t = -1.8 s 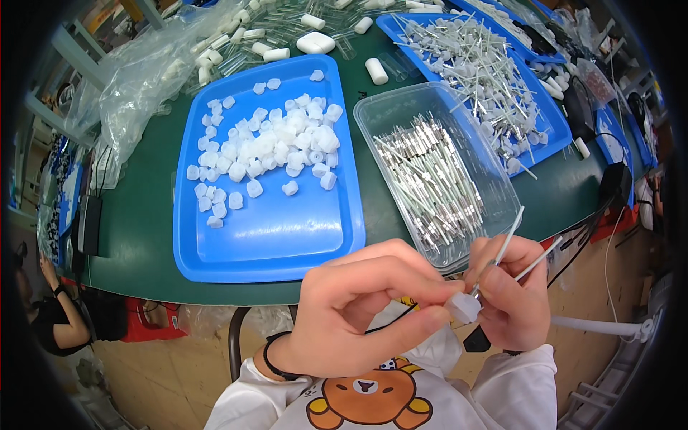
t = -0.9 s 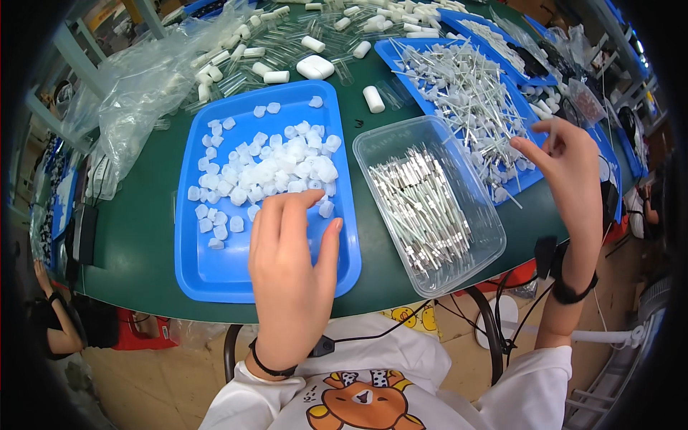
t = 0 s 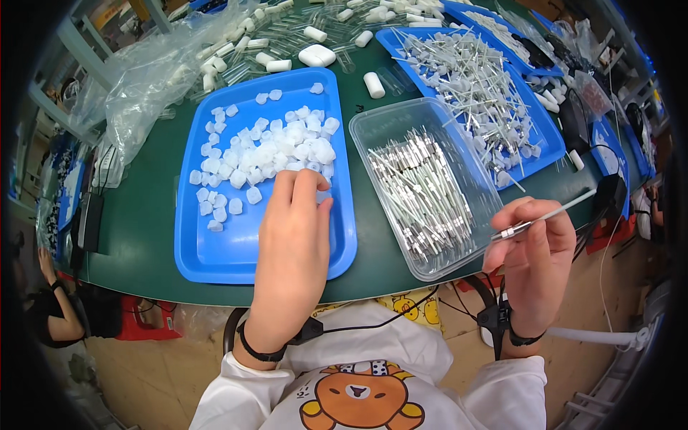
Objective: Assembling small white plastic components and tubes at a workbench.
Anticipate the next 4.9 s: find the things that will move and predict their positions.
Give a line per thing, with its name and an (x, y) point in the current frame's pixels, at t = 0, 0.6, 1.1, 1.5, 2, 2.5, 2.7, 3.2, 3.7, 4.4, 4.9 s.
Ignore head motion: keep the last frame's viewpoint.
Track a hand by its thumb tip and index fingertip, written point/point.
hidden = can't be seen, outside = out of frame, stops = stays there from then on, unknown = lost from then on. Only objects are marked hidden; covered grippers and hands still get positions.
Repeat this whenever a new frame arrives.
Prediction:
thin tube with metal tip: (541, 217) (538, 238) (535, 250) (530, 314) (525, 317) (524, 317) (523, 334) (510, 361) (505, 366) (505, 348) (503, 348)
white plastic cap: (323, 197) (325, 203) (339, 202) (406, 290) (422, 299) (413, 313) (422, 322) (420, 326) (417, 321) (410, 320) (409, 323)
left hand: (319, 204)/(320, 189) (322, 214)/(320, 200) (333, 221)/(327, 191) (400, 302)/(394, 261) (417, 306)/(410, 282) (414, 337)/(395, 282) (412, 347)/(394, 287) (402, 342)/(397, 303) (409, 333)/(383, 304) (394, 332)/(380, 303) (394, 334)/(379, 304)
right hand: (539, 227)/(518, 206) (539, 242)/(521, 206) (513, 270)/(524, 237) (487, 320)/(514, 296) (479, 318)/(513, 302) (490, 323)/(514, 304) (473, 344)/(512, 323) (449, 343)/(484, 347) (451, 337)/(470, 345) (447, 336)/(464, 334) (447, 338)/(463, 334)

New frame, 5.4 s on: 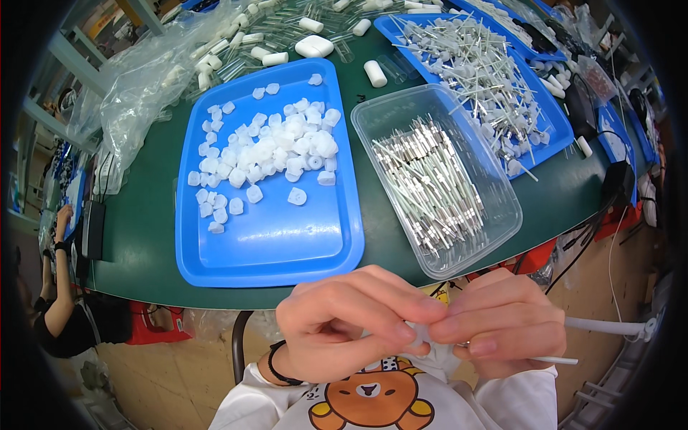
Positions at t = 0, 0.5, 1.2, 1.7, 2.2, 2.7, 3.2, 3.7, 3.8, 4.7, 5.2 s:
thin tube with metal tip: (516, 354) (512, 281) (498, 269) (500, 283) (534, 125) hidden hidden hidden hidden hidden hidden
white plastic cap: (417, 334) (454, 320) (462, 321) (441, 326) hidden hidden hidden hidden hidden hidden hidden
bunch of metal-tipped tubes: hidden hidden hidden hidden hidden hidden hidden (433, 114) (435, 102) (460, 109) (469, 134)
left hand: (430, 338)/(387, 329) (433, 339)/(428, 304) (436, 331)/(438, 306) (425, 327)/(420, 313) (341, 228)/(329, 203) (306, 218)/(300, 202) (307, 220)/(303, 204) (309, 219)/(302, 202) (307, 218)/(301, 202) (309, 216)/(299, 201) (308, 209)/(298, 194)
right hand: (452, 348)/(473, 340) (483, 309)/(500, 275) (485, 292)/(485, 267) (465, 318)/(471, 290) (534, 136)/(524, 128) (460, 149)/(441, 140) (445, 147)/(443, 143) (461, 130)/(459, 123) (459, 120)/(455, 110) (465, 105)/(440, 117) (469, 123)/(456, 142)

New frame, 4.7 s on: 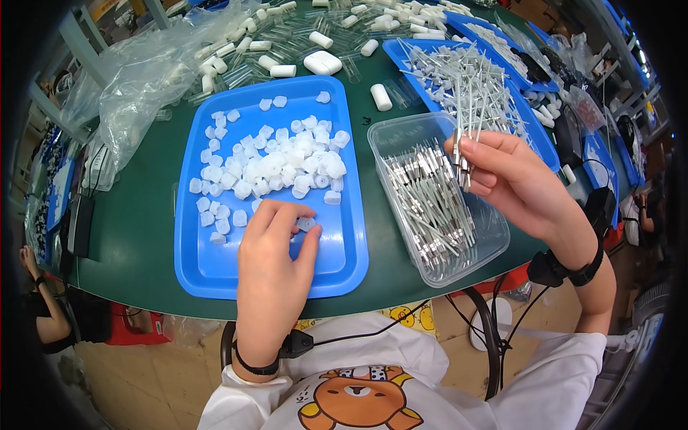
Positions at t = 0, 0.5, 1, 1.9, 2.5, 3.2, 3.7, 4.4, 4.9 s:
white plastic cap: (305, 224) (312, 218) (330, 221) (442, 313) (446, 319) (451, 331) (448, 329) (443, 330) (451, 333)
bunch of metal-tipped tubes: (466, 145) (474, 171) (477, 159) (534, 284) (531, 313) (532, 340) (523, 347) (520, 346) (527, 343)
left hand: (314, 233)/(307, 218) (316, 227)/(309, 212) (337, 236)/(327, 213) (431, 338)/(432, 300) (455, 347)/(423, 301) (457, 354)/(424, 323) (454, 352)/(420, 326) (440, 345)/(422, 330) (442, 340)/(421, 329)
right hand: (471, 143)/(446, 151) (476, 162)/(461, 177) (480, 155)/(467, 174) (504, 338)/(511, 280) (507, 328)/(496, 303) (465, 358)/(493, 326) (454, 368)/(486, 335) (474, 358)/(470, 335) (466, 353)/(485, 336)

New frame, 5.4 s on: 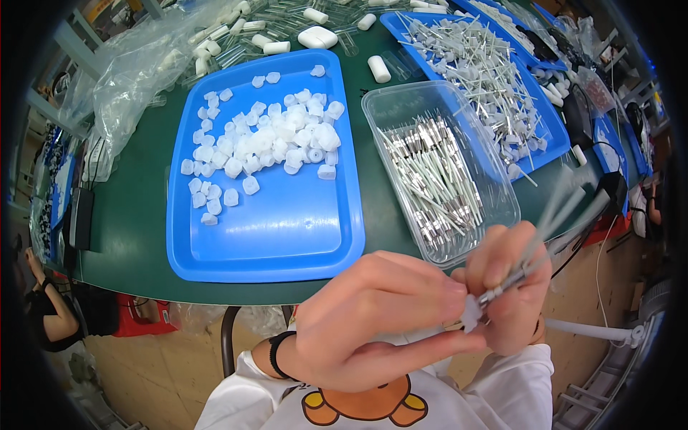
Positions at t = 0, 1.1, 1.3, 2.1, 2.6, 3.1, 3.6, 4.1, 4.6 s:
white plastic cap: (471, 313) (457, 323) (459, 322) hidden hidden hidden hidden hidden hidden
white plastic cap: (327, 172) (327, 172) (327, 172) (327, 172) (330, 179) (333, 176) (369, 219) (440, 299) (436, 319)
bunch of metal-tipped tubes: (532, 261) (494, 248) (501, 249) (541, 96) (532, 94) (527, 102) (546, 160) (552, 324) (541, 340)
left hand: (456, 330)/(447, 298) (425, 315)/(441, 306) (431, 313)/(447, 311) (325, 192)/(317, 174) (326, 191)/(319, 177) (332, 188)/(334, 168) (374, 234)/(388, 191) (429, 301)/(434, 265) (412, 304)/(451, 304)
right hand: (480, 303)/(489, 269) (463, 301)/(452, 280) (470, 310)/(462, 283) (534, 76)/(526, 92) (527, 60)/(506, 65) (514, 73)/(488, 75) (527, 148)/(501, 147) (488, 338)/(504, 319) (477, 356)/(496, 345)

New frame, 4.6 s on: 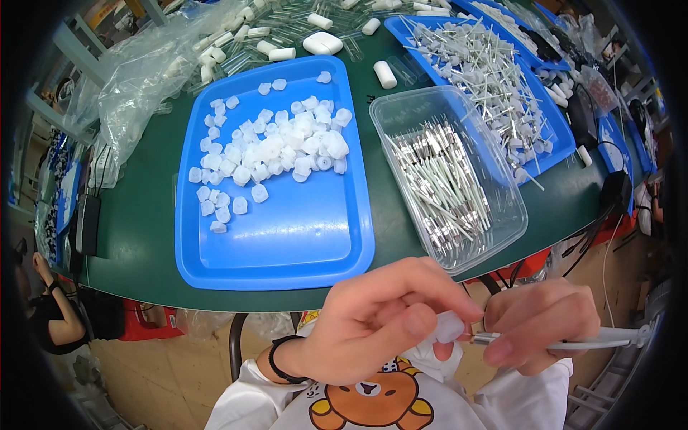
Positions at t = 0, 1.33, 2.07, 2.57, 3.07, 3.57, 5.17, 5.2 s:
white plastic cap: (447, 327) (451, 333) (448, 324) (448, 322) (451, 324) (442, 320) (456, 294) (456, 296)
bunch of metal-tipped tubes: (548, 343) (545, 368) (545, 340) (545, 340) (543, 341) (536, 354) (506, 251) (504, 251)
left hand: (422, 312)/(460, 310) (421, 325)/(461, 309) (422, 313)/(461, 304) (423, 315)/(458, 307) (428, 317)/(457, 305) (427, 326)/(446, 302) (441, 311)/(434, 269) (440, 313)/(436, 277)
right hand: (486, 360)/(504, 349) (473, 376)/(486, 365) (475, 354)/(496, 342) (489, 358)/(504, 335) (488, 352)/(507, 333) (462, 343)/(479, 344) (493, 252)/(460, 258) (490, 250)/(457, 260)

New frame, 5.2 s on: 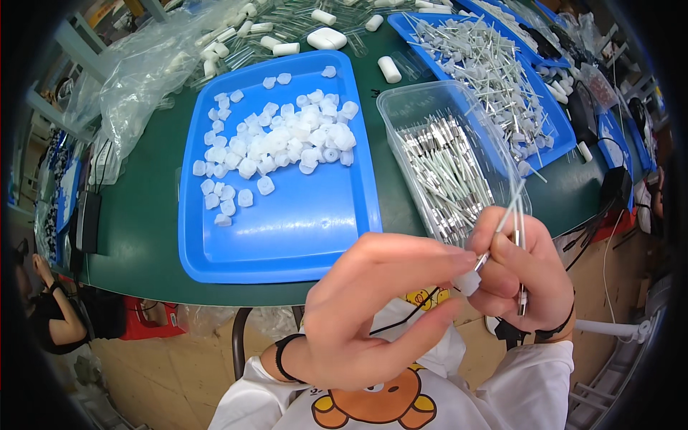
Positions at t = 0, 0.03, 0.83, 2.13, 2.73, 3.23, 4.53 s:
white plastic cap: (467, 282) (467, 283) (455, 292) hidden hidden hidden hidden
bunch of metal-tipped tubes: (514, 239) (512, 239) (505, 258) (534, 31) (471, 132) (488, 142) (499, 202)
white plastic cap: hidden hidden hidden hidden hidden (335, 160) (409, 233)
left hand: (453, 298)/(446, 256) (451, 302)/(448, 264) (454, 301)/(446, 273) (314, 195)/(301, 161) (312, 164)/(299, 164) (338, 170)/(325, 166) (383, 230)/(417, 214)
right hand: (501, 240)/(470, 246) (499, 238)/(467, 248) (488, 247)/(459, 263) (525, 25)/(529, 52) (461, 101)/(443, 117) (479, 137)/(461, 144) (485, 217)/(496, 209)

